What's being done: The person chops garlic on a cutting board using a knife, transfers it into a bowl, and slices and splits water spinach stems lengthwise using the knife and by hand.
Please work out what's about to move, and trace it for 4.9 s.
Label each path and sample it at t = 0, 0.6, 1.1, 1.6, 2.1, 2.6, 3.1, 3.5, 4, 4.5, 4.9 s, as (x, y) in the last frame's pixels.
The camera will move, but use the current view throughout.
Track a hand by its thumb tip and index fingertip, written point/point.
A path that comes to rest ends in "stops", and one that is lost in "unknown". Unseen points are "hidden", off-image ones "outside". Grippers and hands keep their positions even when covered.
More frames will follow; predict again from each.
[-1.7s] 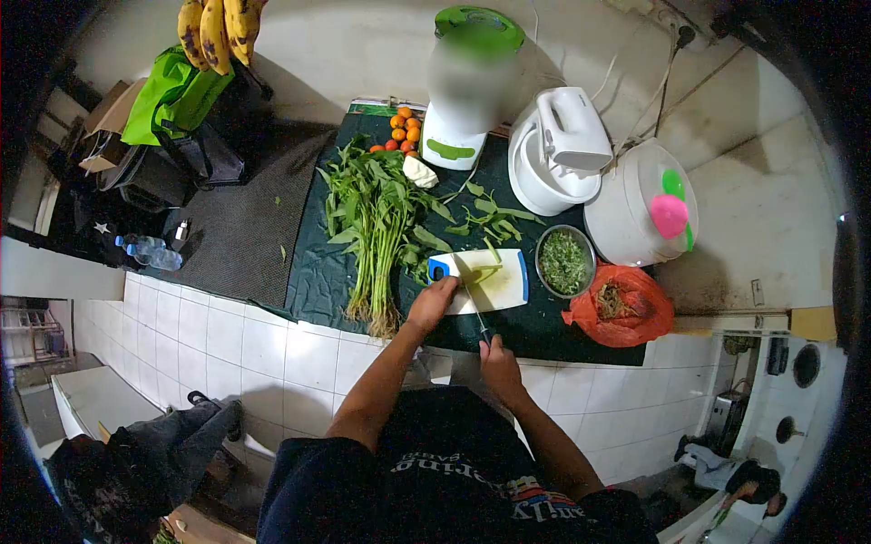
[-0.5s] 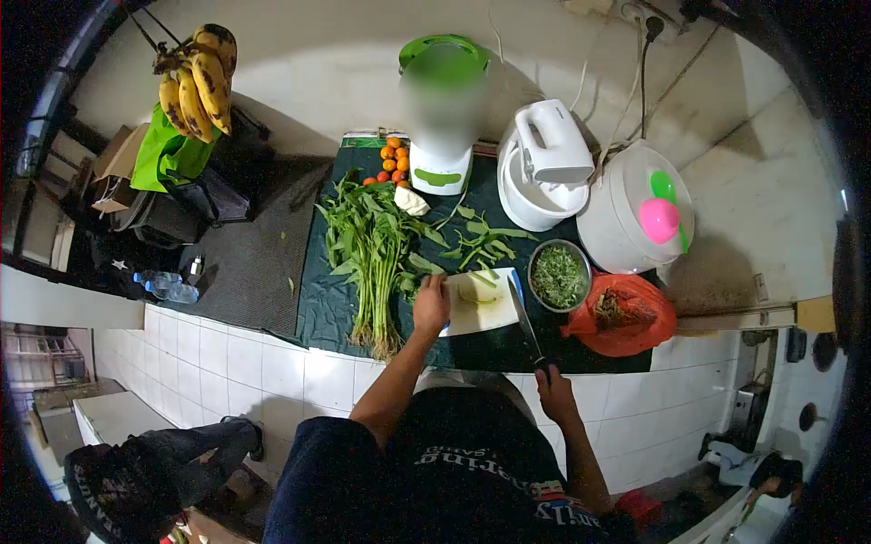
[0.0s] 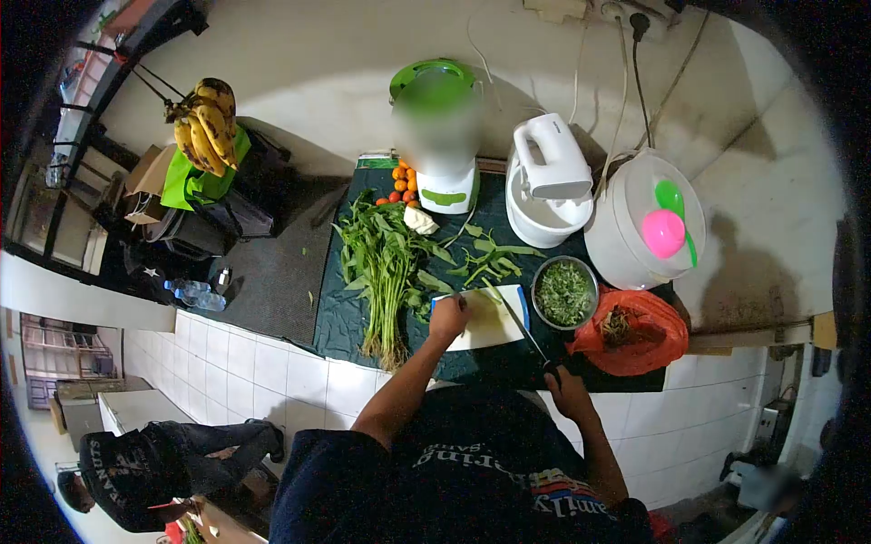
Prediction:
large kitchen knife with black handle: (525, 332) (543, 317) (546, 326) (528, 332) (478, 294) (476, 345) (478, 362) (483, 357) (461, 365) (439, 372) (418, 375)
short water spinach stem piece: hidden hidden hidden (459, 308) (450, 332) (457, 364) (458, 374) (465, 372) (460, 376) (439, 386) (428, 387)
left hand: (469, 307)/(461, 304) (471, 274)/(470, 266) (494, 278)/(494, 272) (452, 310)/(461, 305) (448, 336)/(462, 328) (449, 368)/(461, 356) (457, 382)/(461, 365) (466, 380)/(468, 365) (458, 388)/(458, 372) (436, 394)/(433, 381) (423, 391)/(420, 379)
right hand: (548, 377)/(556, 375) (560, 348)/(568, 348) (563, 361)/(571, 354) (538, 351)/(550, 348) (493, 355)/(485, 337) (486, 412)/(467, 383) (489, 430)/(466, 396) (496, 427)/(477, 386) unknown

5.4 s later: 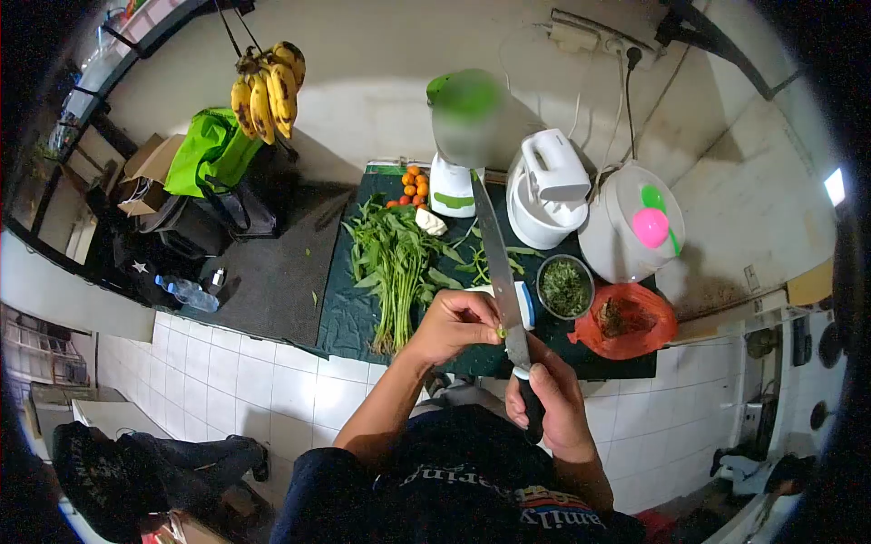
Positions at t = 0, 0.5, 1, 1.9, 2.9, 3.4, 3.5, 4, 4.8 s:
large kitchen knife with black handle: (506, 302) (537, 280) (535, 261) (531, 272) (566, 304) (544, 314) (535, 313) (537, 316) (583, 327)
short water spinach stem piece: (499, 330) (519, 300) (526, 296) (526, 303) (564, 344) (548, 342) (540, 344) (506, 329) (486, 308)
left hand: (496, 337)/(490, 328) (508, 295)/(508, 298) (524, 289)/(515, 290) (519, 292)/(520, 283) (556, 330)/(552, 328) (545, 336)/(546, 337) (537, 339)/(535, 336) (496, 325)/(500, 326) (480, 311)/(475, 301)
right hand: (537, 363)/(510, 331) (569, 341)/(538, 306) (575, 324)/(546, 292) (558, 331)/(541, 297) (592, 361)/(571, 335) (567, 361)/(549, 347) (559, 361)/(541, 358) (554, 354)/(538, 337) (590, 368)/(582, 345)

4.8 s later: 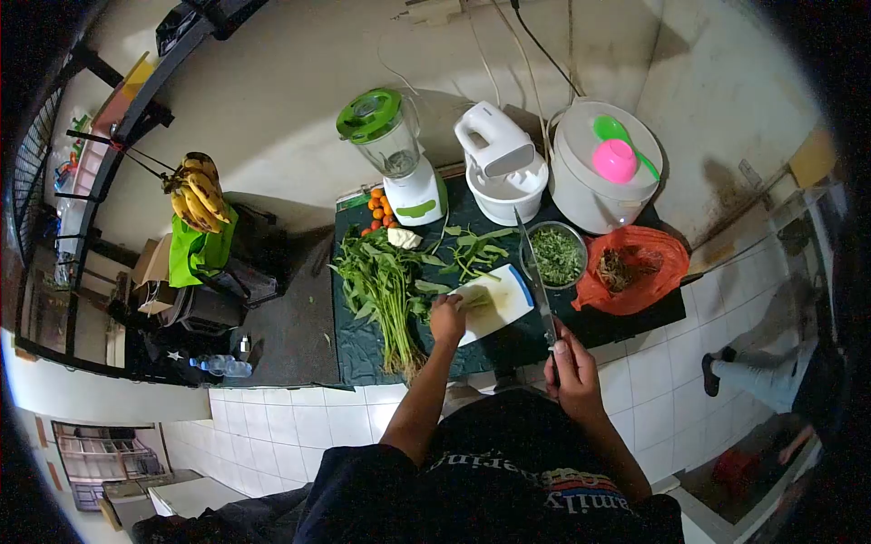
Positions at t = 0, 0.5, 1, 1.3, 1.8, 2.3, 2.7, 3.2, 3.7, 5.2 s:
large kitchen knife with black handle: (542, 302) (535, 313) (466, 285) (405, 285) (419, 287) (430, 290) (429, 288) (426, 288) (432, 301) (416, 303)
short water spinach stem piece: hidden (468, 288) (462, 298) (415, 299) (424, 302) (433, 309) (441, 314) (445, 317) (452, 324) (432, 329)
left hand: (466, 308)/(460, 300) (475, 298)/(472, 296) (459, 296)/(457, 291) (413, 305)/(409, 296) (417, 308)/(417, 299) (425, 315)/(429, 306) (431, 316)/(432, 308) (434, 313)/(432, 313) (445, 326)/(451, 278) (422, 331)/(415, 279)
right hand: (559, 345)/(549, 321) (553, 353)/(542, 334) (491, 316)/(480, 295) (432, 321)/(416, 298) (451, 321)/(428, 300) (465, 334)/(437, 313) (469, 338)/(444, 310) (471, 340)/(448, 302) (480, 360)/(457, 319) (462, 358)/(441, 332)

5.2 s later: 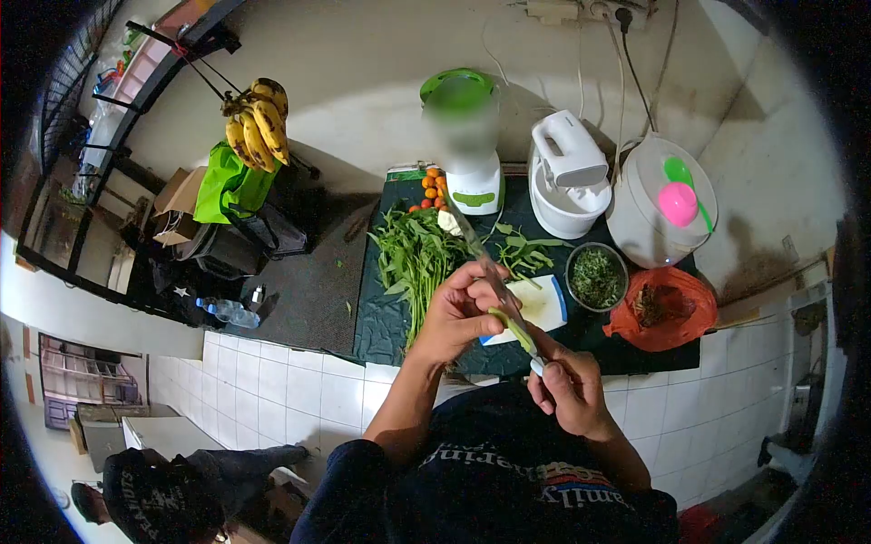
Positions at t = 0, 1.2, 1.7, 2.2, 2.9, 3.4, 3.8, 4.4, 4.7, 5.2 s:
large kitchen knife with black handle: (505, 299) (512, 302) (510, 308) (505, 302) (616, 267) (626, 296) (618, 303) (566, 286) stops
short water spinach stem piece: (513, 329) (526, 344) (524, 348) (523, 347) (518, 293) hidden hidden hidden hidden hidden
short water spinach stem piece: hidden hidden hidden hidden hidden hidden (514, 298) (534, 292) (537, 301) (547, 303)
left hand: (506, 330)/(505, 273) (506, 328)/(503, 302) (503, 334)/(498, 312) (503, 333)/(495, 320) (506, 282)/(506, 277) (506, 295)/(502, 292) (512, 311)/(514, 303) (530, 299)/(529, 293) (535, 309)/(533, 288) (545, 321)/(542, 301)
right hand: (544, 365)/(521, 333) (547, 372)/(528, 335) (545, 373)/(525, 333) (541, 368)/(515, 335) (629, 317)/(601, 297) (634, 332)/(621, 308) (628, 337)/(621, 315) (586, 319)/(564, 303) stops

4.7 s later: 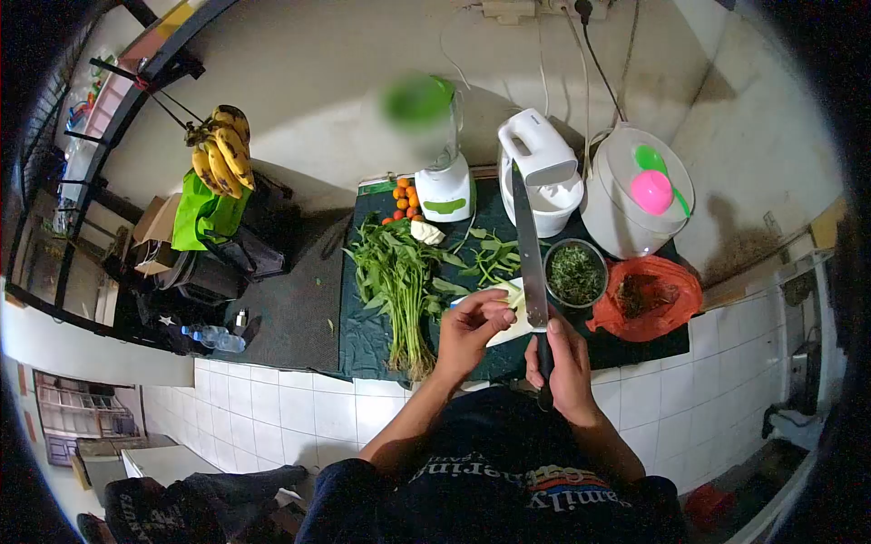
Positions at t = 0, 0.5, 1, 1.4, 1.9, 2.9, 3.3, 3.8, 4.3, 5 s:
large kitchen knife with black handle: (535, 286) (539, 289) (528, 290) (510, 295) (500, 298) (497, 305) (491, 309) (490, 313) (484, 316) (491, 311)
short water spinach stem piece: (510, 306) (521, 308) (519, 323) (505, 317) (500, 324) (493, 327) stops
left hand: (509, 315)/(506, 294) (520, 326)/(515, 306) (508, 321)/(509, 309) (499, 314)/(499, 303) (490, 312)/(496, 299) (481, 327)/(490, 316) (482, 333)/(489, 323) (481, 335)/(488, 326) (479, 334)/(484, 312) (483, 332)/(483, 321)
right hand: (555, 320)/(532, 299) (557, 323)/(534, 304) (547, 326)/(521, 310) (529, 330)/(508, 313) (524, 339)/(503, 321) (524, 356)/(503, 328) (524, 362)/(503, 331) (522, 367)/(502, 339) (517, 365)/(500, 336) (524, 362)/(502, 335)

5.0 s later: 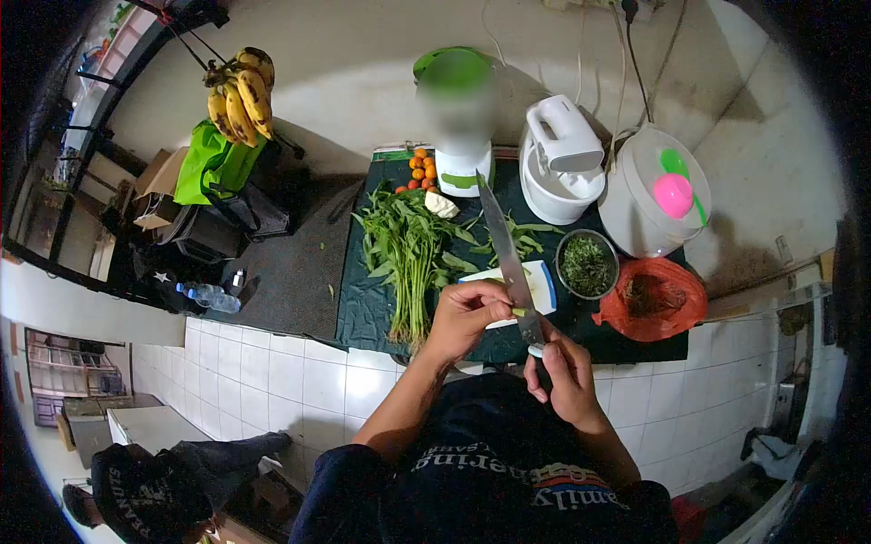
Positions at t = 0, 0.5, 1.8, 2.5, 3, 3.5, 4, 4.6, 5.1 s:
large kitchen knife with black handle: (519, 288) (498, 295) (498, 294) (497, 291) (489, 290) (481, 296) (560, 282) (606, 317) (582, 304)
short water spinach stem piece: (514, 311) (509, 323) (513, 328) (514, 328) (512, 331) (499, 324) (509, 290) hidden hidden
short water spinach stem piece: hidden hidden hidden hidden hidden (508, 273) (508, 273) (519, 265) (534, 263)
left hand: (507, 309)/(506, 298) (504, 322)/(502, 264) (502, 320)/(503, 308) (500, 318)/(499, 309) (500, 325)/(500, 311) (490, 323)/(495, 318) (498, 294)/(497, 294) (512, 275)/(516, 269) (534, 268)/(535, 264)
right hand: (549, 345)/(526, 314) (535, 352)/(516, 319) (533, 353)/(514, 317) (531, 349)/(511, 320) (524, 347)/(509, 318) (509, 340)/(499, 316) (576, 316)/(563, 294) (614, 348)/(605, 324) (597, 332)/(587, 311)

